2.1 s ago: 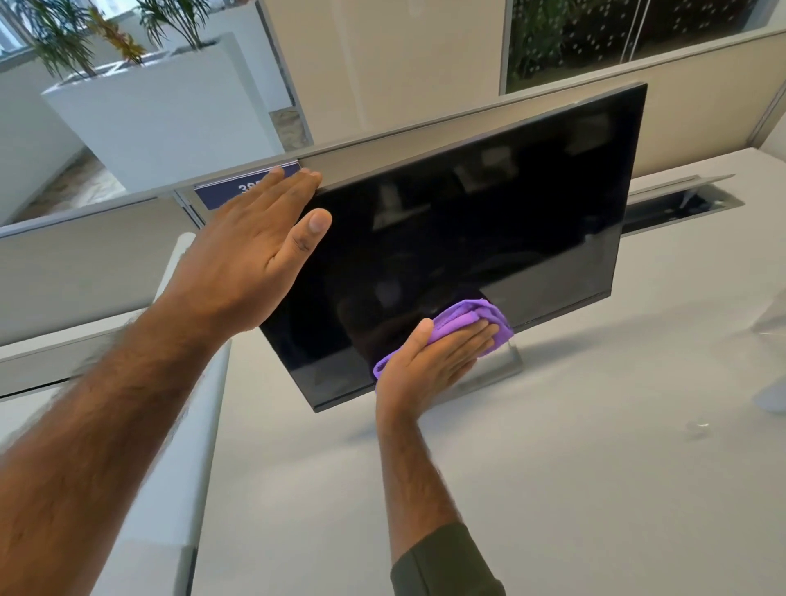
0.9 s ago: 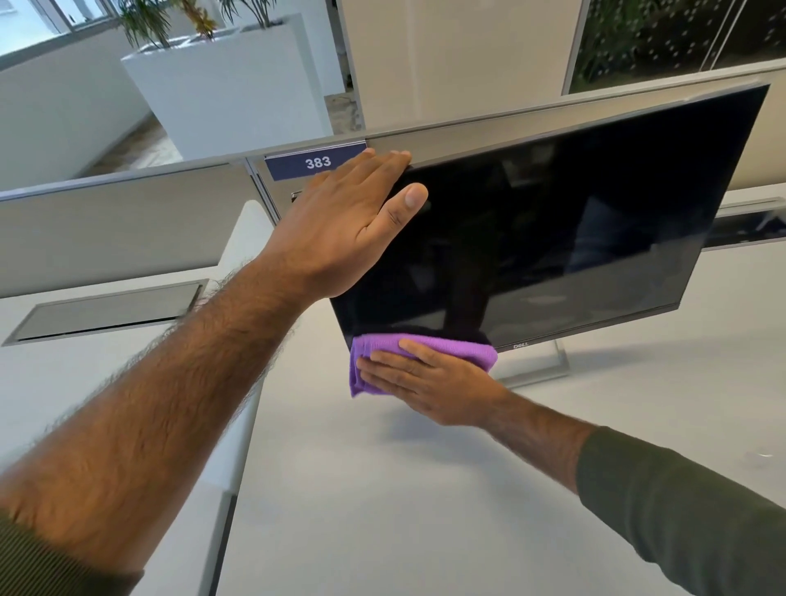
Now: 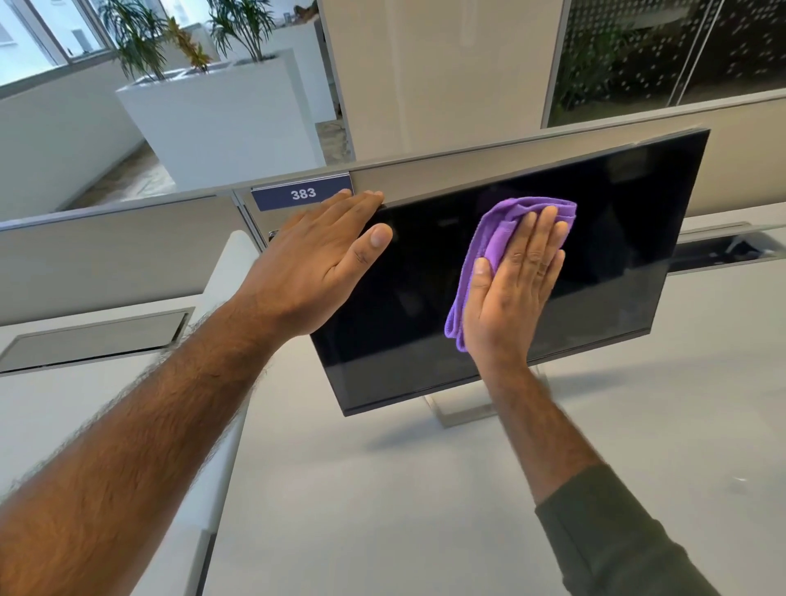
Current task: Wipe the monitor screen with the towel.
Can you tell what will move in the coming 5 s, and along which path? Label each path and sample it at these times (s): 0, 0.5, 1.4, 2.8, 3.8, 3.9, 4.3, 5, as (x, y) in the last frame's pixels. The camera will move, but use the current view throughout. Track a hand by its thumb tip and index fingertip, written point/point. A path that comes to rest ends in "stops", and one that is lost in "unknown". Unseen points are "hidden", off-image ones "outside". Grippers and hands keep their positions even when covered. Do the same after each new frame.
purple towel: (504, 256) (435, 250) (536, 228) (562, 302) (401, 374) (400, 384) (433, 386) (528, 359)
left hand: (375, 227)/(377, 191) (376, 222)/(380, 190) (545, 188)/(519, 155) (426, 218)/(422, 180) (440, 224)/(421, 181) (441, 224)/(421, 181) (441, 222)/(420, 179) (474, 214)/(451, 173)
right hand: (484, 254)/(532, 223) (412, 265)/(427, 218) (501, 245)/(537, 197) (537, 304)/(583, 285) (379, 406)/(348, 380) (383, 413)/(347, 391) (425, 409)/(385, 398) (519, 380)/(485, 366)

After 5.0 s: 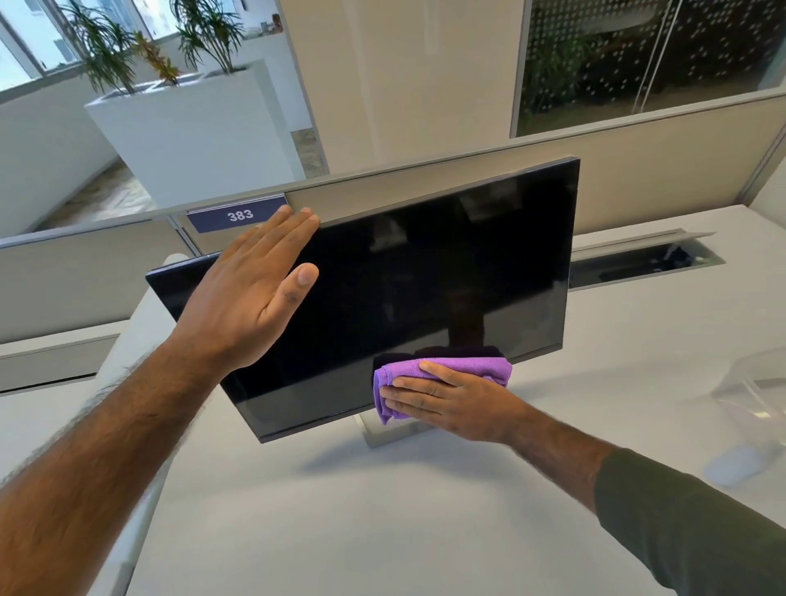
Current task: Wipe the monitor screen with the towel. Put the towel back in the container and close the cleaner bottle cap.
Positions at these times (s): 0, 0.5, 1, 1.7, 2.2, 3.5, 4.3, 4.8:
purple towel: (438, 381) (506, 358) (518, 354) (467, 366) (547, 474) outside outside outside
left hand: (318, 259)/(322, 211) (435, 232)/(430, 190) (447, 250)/(438, 200) (457, 362)/(459, 355) (527, 410)/(556, 435) outside outside outside
right hand: (433, 402)/(394, 391) (494, 378)/(460, 364) (505, 374)/(473, 353) (474, 398)/(438, 365) (496, 551)/(539, 433) outside outside outside

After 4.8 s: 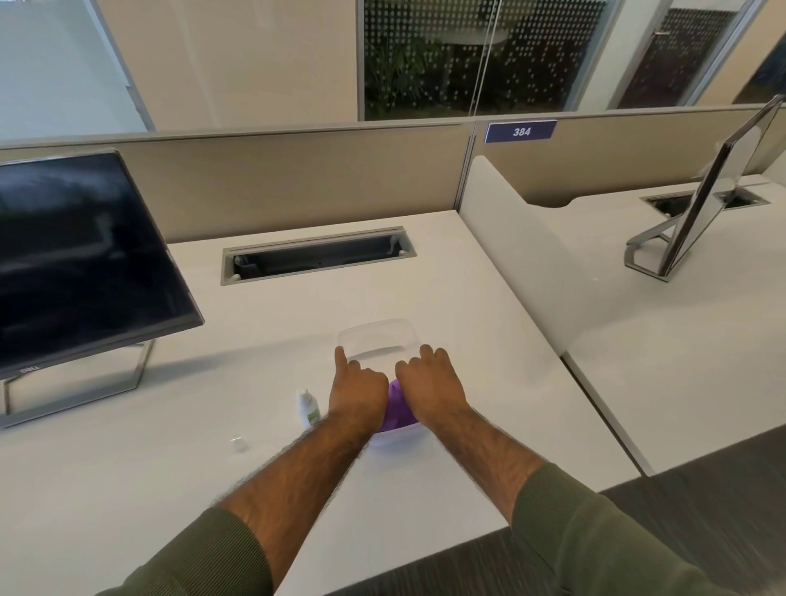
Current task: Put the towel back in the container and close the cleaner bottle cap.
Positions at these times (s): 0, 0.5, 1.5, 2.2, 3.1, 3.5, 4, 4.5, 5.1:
purple towel: (397, 407) (379, 405) stops
small white cleaner spray bottle: (307, 408) (308, 409) (311, 411) (278, 400) (266, 396) (267, 404) (270, 385) (282, 375) (351, 327)
small clear bottle cap: (238, 444) (238, 444) (239, 440) (242, 368) (241, 379) (247, 387) (258, 366) (273, 353) (351, 311)
left hand: (373, 394)/(369, 396) (373, 372)/(365, 331) (241, 454)/(243, 430) (239, 373)/(246, 362) (239, 381)/(247, 369) (245, 392)/(254, 381) (250, 366)/(265, 356) (269, 353)/(282, 338) (346, 313)/(352, 303)
right hand: (418, 381)/(411, 379) (383, 387)/(380, 366) (288, 423)/(313, 394) (262, 411)/(274, 386) (245, 410)/(262, 388) (244, 417)/(258, 400) (246, 392)/(259, 382) (261, 381)/(273, 368) (333, 337)/(347, 316)

